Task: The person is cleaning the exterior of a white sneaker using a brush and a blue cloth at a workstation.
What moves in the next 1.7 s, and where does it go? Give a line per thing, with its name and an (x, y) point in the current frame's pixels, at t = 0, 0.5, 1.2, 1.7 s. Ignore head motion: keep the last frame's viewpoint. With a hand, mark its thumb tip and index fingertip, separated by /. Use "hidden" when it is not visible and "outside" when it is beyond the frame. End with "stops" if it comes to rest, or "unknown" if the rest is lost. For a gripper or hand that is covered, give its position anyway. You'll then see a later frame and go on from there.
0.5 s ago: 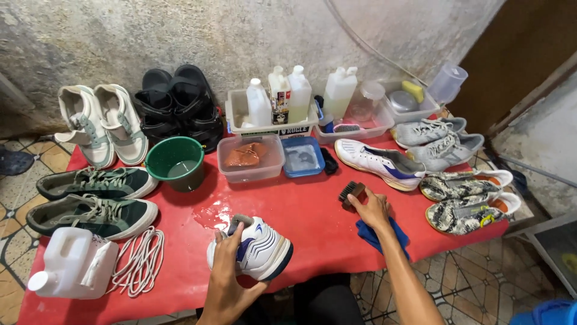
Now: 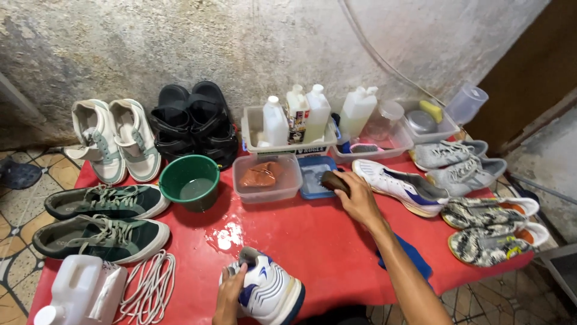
white sneaker with blue accents: (265, 289) (264, 285) (260, 285) (271, 276)
dark scrub brush: (334, 182) (321, 164) (325, 163) (313, 241)
left hand: (243, 284)/(244, 263) (252, 297)/(236, 271) (245, 303)/(241, 267) (294, 302)/(271, 245)
right hand: (338, 191)/(334, 171) (323, 174)/(322, 152) (323, 174)/(332, 155) (322, 252)/(316, 230)

